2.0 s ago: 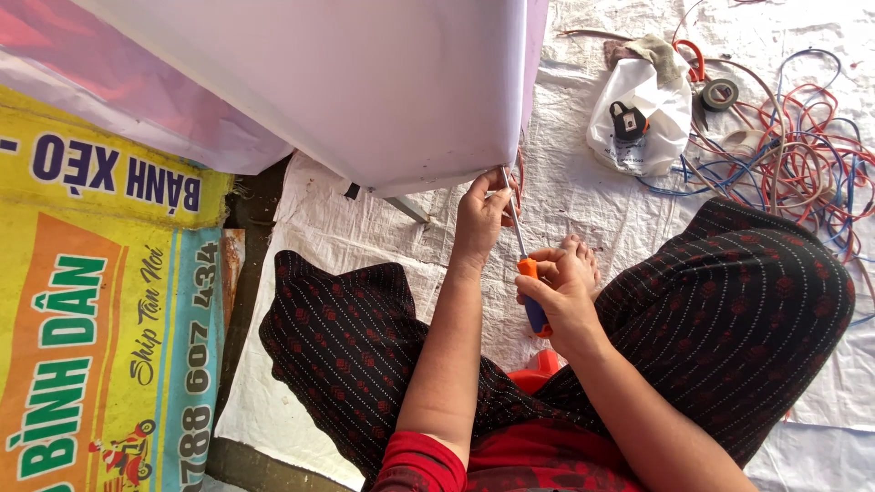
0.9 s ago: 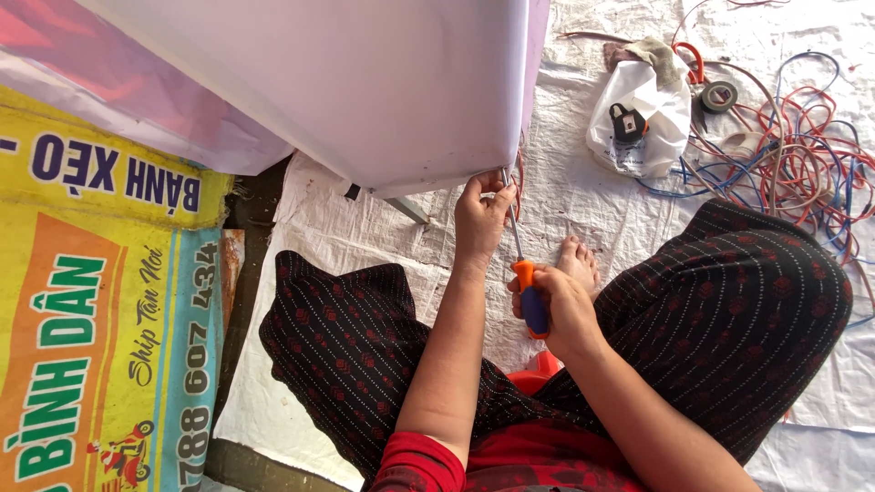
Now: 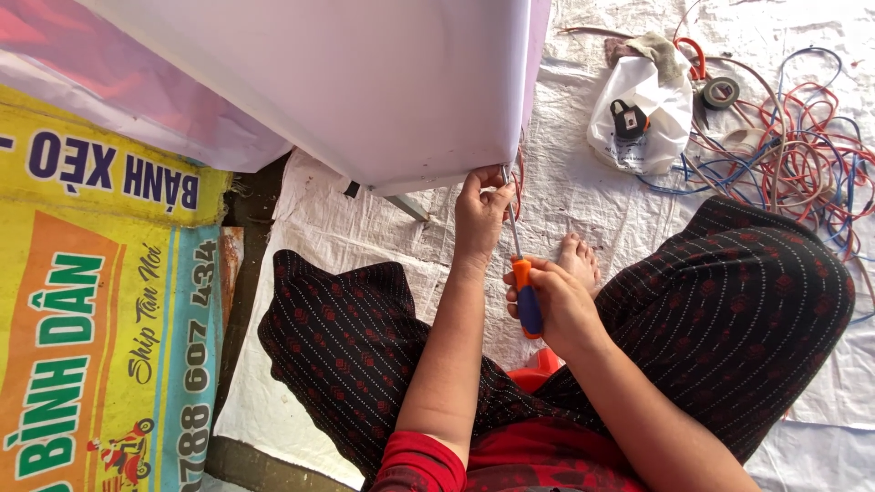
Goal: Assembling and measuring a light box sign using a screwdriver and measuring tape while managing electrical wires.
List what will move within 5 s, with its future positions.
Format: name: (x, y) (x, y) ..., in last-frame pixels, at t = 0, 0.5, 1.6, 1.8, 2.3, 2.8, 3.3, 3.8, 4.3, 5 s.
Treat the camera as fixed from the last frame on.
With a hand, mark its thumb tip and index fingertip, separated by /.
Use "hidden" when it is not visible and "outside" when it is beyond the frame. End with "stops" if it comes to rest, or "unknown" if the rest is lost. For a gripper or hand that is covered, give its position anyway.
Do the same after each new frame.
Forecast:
orange and blue screwdriver: (522, 273) (518, 274) (522, 272) (523, 272) (523, 272) (522, 272) (521, 272) (521, 273) (521, 276) outside
left hand: (510, 185)/(498, 173) (516, 186)/(501, 176) (497, 196)/(498, 175) (497, 196)/(498, 173) (499, 192)/(498, 172) (499, 191)/(499, 173) (507, 186)/(505, 175) (508, 187)/(504, 176) (508, 182)/(503, 170) (535, 189)/(529, 214)
right hand: (533, 270)/(520, 257) (513, 274)/(516, 260) (515, 276)/(519, 259) (517, 275)/(519, 259) (519, 278)/(516, 263) (531, 271)/(522, 255) (512, 271)/(522, 258) (530, 268)/(520, 252) (530, 272)/(520, 256) outside

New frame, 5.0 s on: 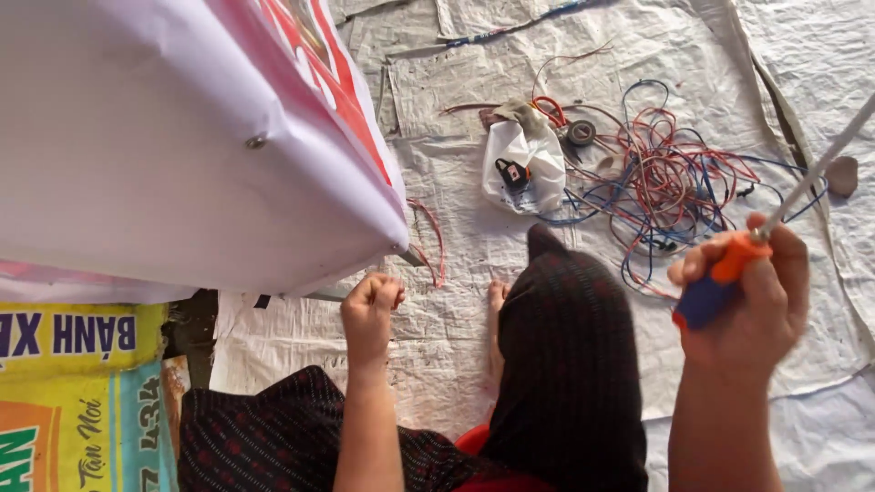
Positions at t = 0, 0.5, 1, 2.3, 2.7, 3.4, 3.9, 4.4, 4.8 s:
orange and blue screwdriver: (745, 253) (583, 215) hidden hidden hidden (524, 313) stops
orange and black tape measure: (513, 175) (513, 175) (526, 198) hidden (477, 287) (570, 132) (539, 96) (562, 105) (546, 115)
left hand: (394, 283)/(394, 303) (358, 387)/(348, 365) (369, 426)/(370, 414) (404, 387)/(438, 376) outside (129, 405)/(123, 398) (140, 343)/(141, 333) (155, 343)/(147, 327) (157, 342)/(148, 326)
right hand: (741, 259)/(747, 224) (581, 217)/(589, 202) (537, 178)/(562, 175) unknown

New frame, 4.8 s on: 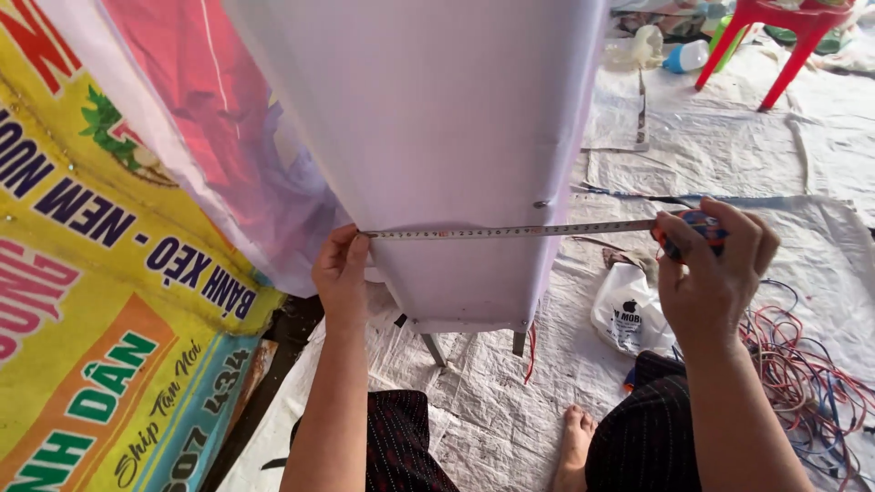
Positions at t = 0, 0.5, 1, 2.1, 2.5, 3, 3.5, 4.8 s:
orange and black tape measure: (688, 234) (681, 230) (681, 229) (675, 227) (673, 227) (675, 228) (676, 226) (669, 224)

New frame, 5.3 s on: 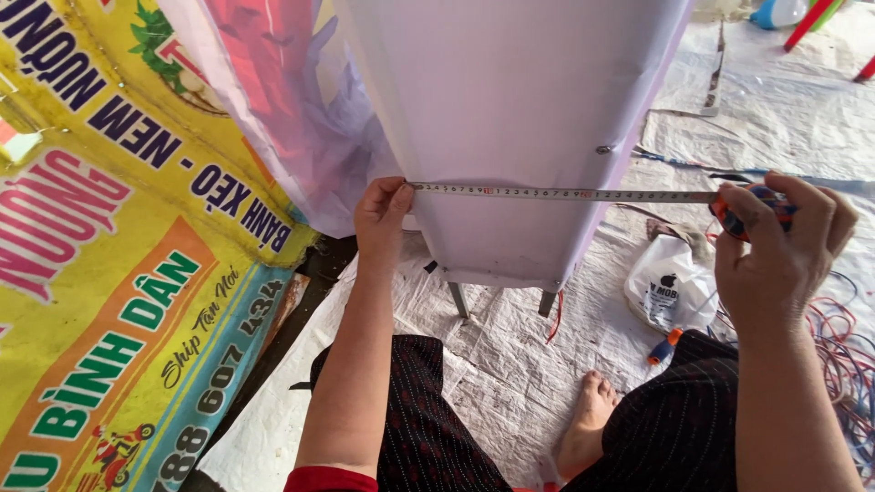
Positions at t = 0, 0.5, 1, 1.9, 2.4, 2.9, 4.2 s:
orange and black tape measure: (752, 210) (752, 212) (744, 211) (738, 213) (734, 216) (711, 225) (693, 232)
left hand: (407, 193)/(407, 185) (409, 193)/(408, 186) (409, 196)/(408, 189) (416, 204)/(415, 197) (417, 203)/(414, 197) (418, 205)/(418, 200) (423, 214)/(420, 208)
right hand: (736, 224)/(728, 197) (729, 229)/(725, 196) (726, 226)/(721, 196) (732, 233)/(719, 198) (728, 231)/(714, 205) (700, 245)/(697, 212) (690, 254)/(680, 215)

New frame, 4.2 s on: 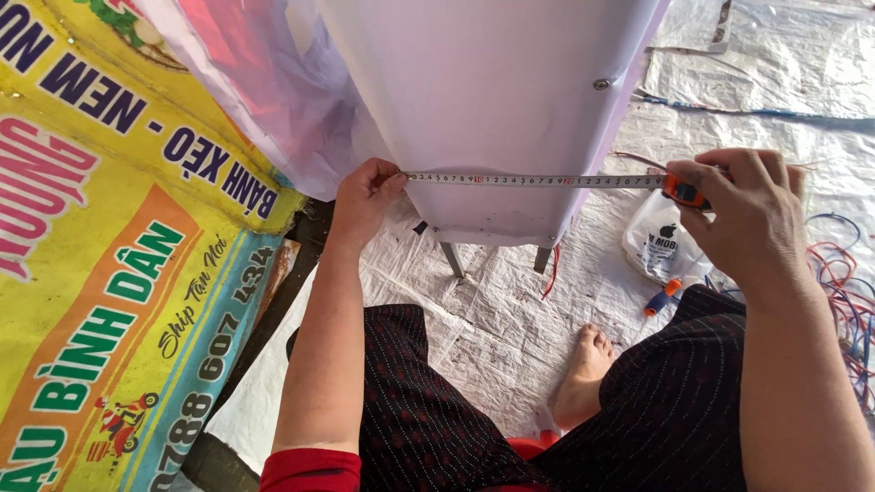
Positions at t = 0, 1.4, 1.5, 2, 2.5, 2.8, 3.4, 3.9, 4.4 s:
orange and black tape measure: (689, 189) (643, 224) (642, 225) (637, 225) (625, 230) stops
left hand: (403, 184)/(400, 177) (418, 216)/(410, 211) (418, 215)/(412, 211) (418, 214)/(412, 209) (421, 216)/(415, 213) (420, 219)/(415, 215) stops
right hand: (685, 212)/(675, 171) (638, 246)/(633, 207) (638, 246)/(632, 208) (635, 245)/(629, 211) (623, 247)/(613, 214) (618, 245)/(602, 215) (617, 245)/(603, 219) (621, 247)/(607, 219) (623, 248)/(610, 221)

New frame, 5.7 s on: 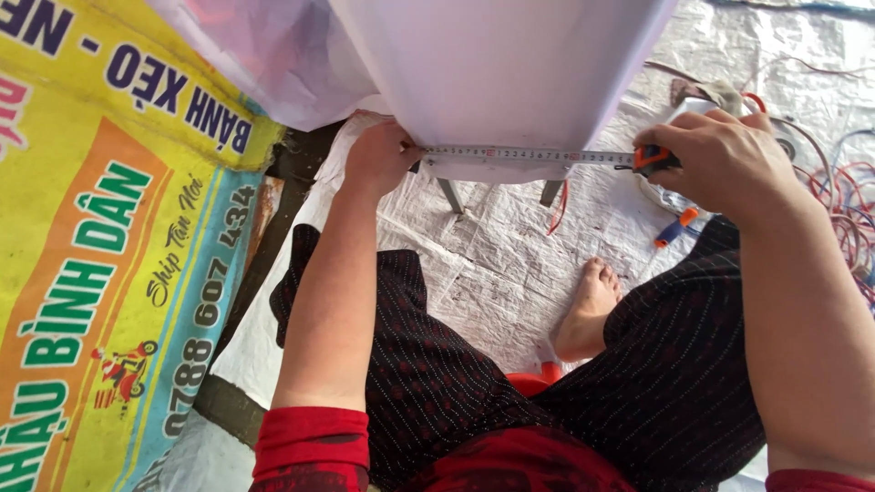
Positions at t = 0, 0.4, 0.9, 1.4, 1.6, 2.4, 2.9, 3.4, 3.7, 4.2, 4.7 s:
orange and black tape measure: (655, 159) (682, 159) (683, 157) (672, 159) (670, 161) (642, 184) (606, 208) (610, 205) stops
left hand: (416, 154)/(412, 150) (420, 153)/(417, 146) (420, 153)/(417, 145) (419, 152)/(417, 144) (420, 153)/(416, 142) (420, 193)/(416, 195) (433, 191)/(428, 183) (436, 185)/(430, 188) stops
right hand: (648, 180)/(643, 142) (672, 177)/(671, 145) (676, 175)/(675, 139) (665, 180)/(664, 139) (663, 180)/(663, 138) (644, 203)/(637, 170) (617, 227)/(611, 200) (611, 233)/(602, 191) (613, 230)/(607, 189) stops

